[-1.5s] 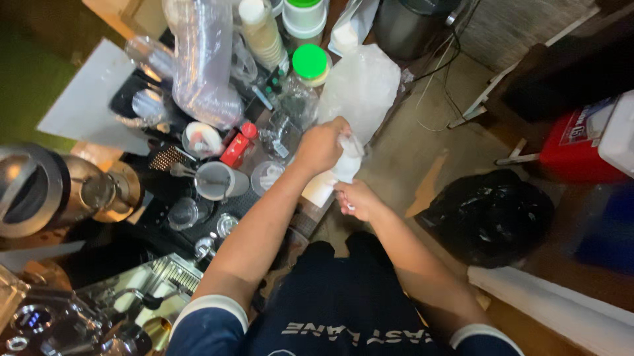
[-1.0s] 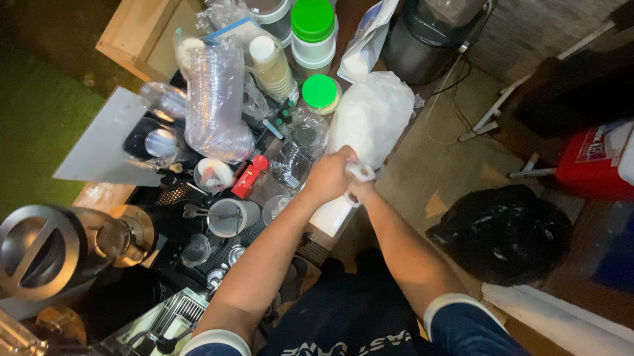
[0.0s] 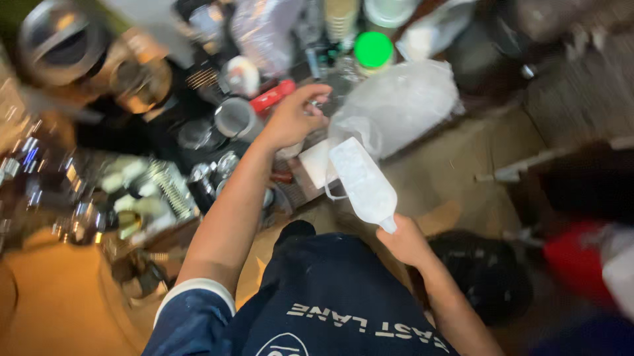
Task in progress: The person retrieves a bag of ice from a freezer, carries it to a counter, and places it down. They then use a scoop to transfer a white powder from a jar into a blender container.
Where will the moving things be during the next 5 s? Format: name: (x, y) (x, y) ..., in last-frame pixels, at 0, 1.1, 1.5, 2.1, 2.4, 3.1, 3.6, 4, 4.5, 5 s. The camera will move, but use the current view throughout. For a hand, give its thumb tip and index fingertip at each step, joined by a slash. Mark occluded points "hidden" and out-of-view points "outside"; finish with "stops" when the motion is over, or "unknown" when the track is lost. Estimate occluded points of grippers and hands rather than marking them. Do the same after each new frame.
white plastic scoop: (364, 184) (259, 248) (272, 232) (334, 164) (354, 151) (337, 144) (348, 127) (349, 124) (347, 120) (341, 122)
clear plastic cup: (287, 148) (287, 148) (287, 148) (287, 148) (287, 148) (289, 138) (291, 134) (292, 133) (286, 135) (281, 138)
left hand: (321, 122)/(324, 95) (237, 306)/(228, 295) (247, 308)/(236, 292) (298, 207)/(270, 187) (305, 175)/(262, 151) (305, 151)/(271, 123) (308, 154)/(276, 118) (308, 151)/(275, 115) (304, 151)/(270, 116) (300, 156)/(264, 121)
right hand: (380, 229)/(378, 222) (298, 258)/(289, 247) (304, 243)/(292, 231) (364, 189)/(362, 180) (379, 179)/(380, 168) (372, 163)/(370, 156) (370, 141)/(364, 133) (373, 138)/(363, 130) (375, 135)/(368, 127) (367, 135)/(361, 129)

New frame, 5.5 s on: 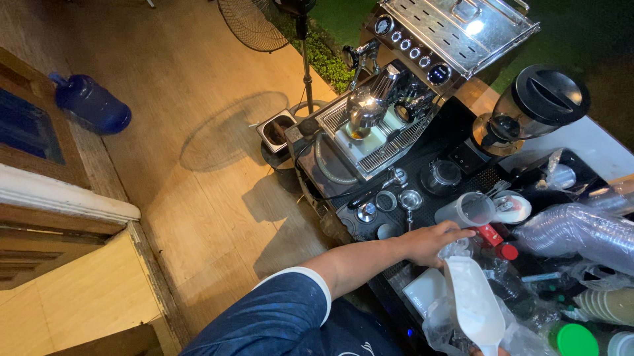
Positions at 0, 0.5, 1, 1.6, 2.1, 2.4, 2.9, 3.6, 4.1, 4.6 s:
translucent plastic ice bag: (515, 336) (515, 336) (515, 336) (515, 336) (515, 336) outside outside outside outside outside
white plastic scoop: (474, 303) (477, 303) (479, 308) (446, 315) (419, 334) (447, 337) (480, 347) (473, 342) (464, 348) (496, 339)
clear plastic cup: (456, 248) (459, 252) (468, 259) (465, 259) stops
left hand: (441, 271)/(473, 234) (445, 269)/(474, 238) (455, 271)/(495, 242) (455, 269)/(497, 241) (477, 316)/(515, 338) outside outside outside outside outside
right hand: (471, 339)/(473, 334) outside (471, 352)/(474, 352) (415, 338)/(424, 336) (385, 336)/(391, 339) (413, 325)/(408, 328) (449, 326)/(449, 328) (445, 335)/(456, 346) (433, 339)/(432, 341) (469, 333)/(477, 336)

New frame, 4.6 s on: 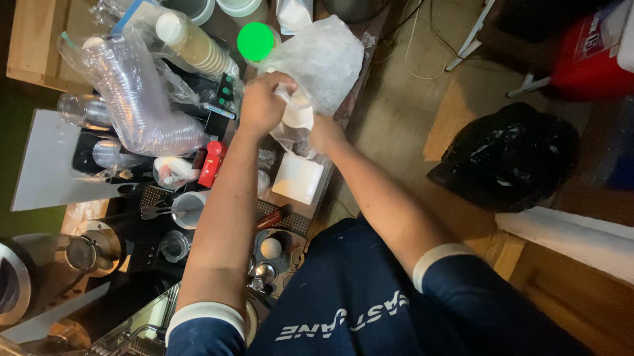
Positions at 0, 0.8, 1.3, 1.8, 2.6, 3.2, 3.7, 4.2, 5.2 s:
translucent plastic ice bag: (317, 71) (322, 73) (322, 73) (320, 76) (311, 84) (310, 90) (323, 95) stops
white plastic scoop: (298, 112) (299, 114) (304, 131) (309, 134) (357, 163) (369, 127) (361, 89) outside outside
left hand: (288, 92)/(289, 83) (285, 80)/(274, 72) (286, 88)/(284, 83) (291, 101)/(286, 90) (253, 82)/(248, 77) (307, 139)/(308, 134) (348, 105)/(348, 85) outside outside
right hand: (309, 134)/(306, 125) (318, 139)/(318, 133) (322, 159)/(324, 145) (320, 162)/(323, 151) (379, 194)/(379, 184) (403, 154)/(397, 145) (404, 103)/(398, 95) outside outside

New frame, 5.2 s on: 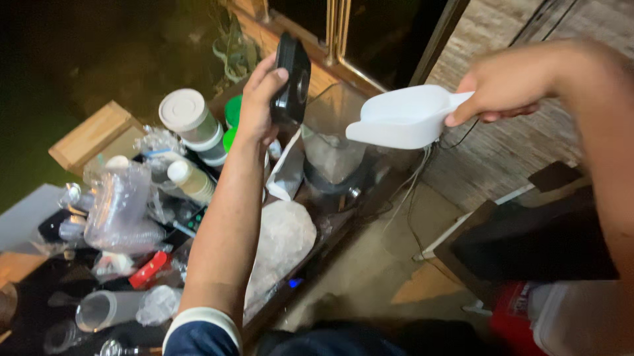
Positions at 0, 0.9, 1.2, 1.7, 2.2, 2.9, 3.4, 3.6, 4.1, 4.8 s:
white plastic scoop: (406, 117) (291, 207) (288, 210) (282, 218) stops
clear plastic cup: (158, 305) (158, 305) (163, 302) (199, 287) (341, 164) (388, 111) (384, 92) (386, 95) (254, 227) (160, 303)
black square blender lid: (291, 79) (256, 241) stops
left hand: (280, 74)/(284, 52) (251, 270)/(235, 253) (177, 313)/(148, 286) (180, 310)/(174, 267) (316, 159)/(320, 111) (283, 92)/(299, 79) (261, 118)/(276, 104) (222, 165)/(236, 148) (201, 307)/(190, 293) (172, 323)/(144, 315)
right hand: (455, 124)/(473, 124) (300, 246)/(307, 233) (298, 239)/(312, 216) (199, 311)/(208, 266) (316, 184)/(350, 149) (397, 133)/(384, 83) (398, 95)/(364, 73) (407, 110)/(384, 78) (254, 265)/(249, 224) (263, 352)/(260, 319)

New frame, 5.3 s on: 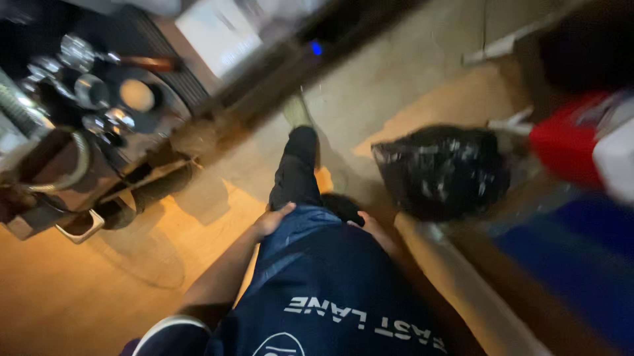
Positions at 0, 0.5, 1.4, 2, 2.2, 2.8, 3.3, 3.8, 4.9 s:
large jar of white powder: outside outside outside outside outside outside hidden outside (317, 25)
left hand: (291, 203)/(268, 199) (316, 226)/(304, 202) (370, 195)/(373, 167) outside outside outside unknown
right hand: (344, 219)/(353, 207) (348, 213)/(358, 196) (415, 197)/(428, 177) outside outside outside outside outside outside

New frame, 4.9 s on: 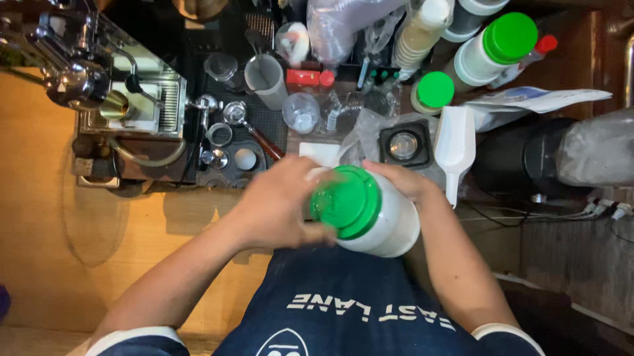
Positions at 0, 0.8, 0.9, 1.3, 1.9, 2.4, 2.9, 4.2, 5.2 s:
large jar of white powder: (378, 216) (395, 231) (395, 230) (425, 214) (434, 214) (447, 221) (453, 206) (451, 224) (366, 165)
dark green jar lid: (346, 202) (333, 160) (337, 160) (370, 153) (360, 147) (360, 147) (360, 147) (360, 147) hidden
crumpled clear plastic wrapper: (352, 107) (352, 107) (352, 107) (352, 107) (358, 104) (389, 99) (393, 80) (387, 44) (392, 31)
left hand: (322, 235)/(323, 197) (331, 182)/(331, 142) (330, 188)/(342, 146) (362, 181)/(380, 143) (366, 144)/(370, 140) (384, 101)/(382, 94) (377, 97)/(381, 93) (390, 48)/(384, 22) (301, 161)/(360, 156)
right hand: (368, 164)/(352, 179) (417, 259)/(402, 194) (421, 266)/(407, 199) (447, 254)/(441, 199) (449, 254)/(447, 189) (471, 262)/(453, 198) (481, 244)/(460, 181) (474, 258)/(460, 195) (377, 221)/(393, 150)

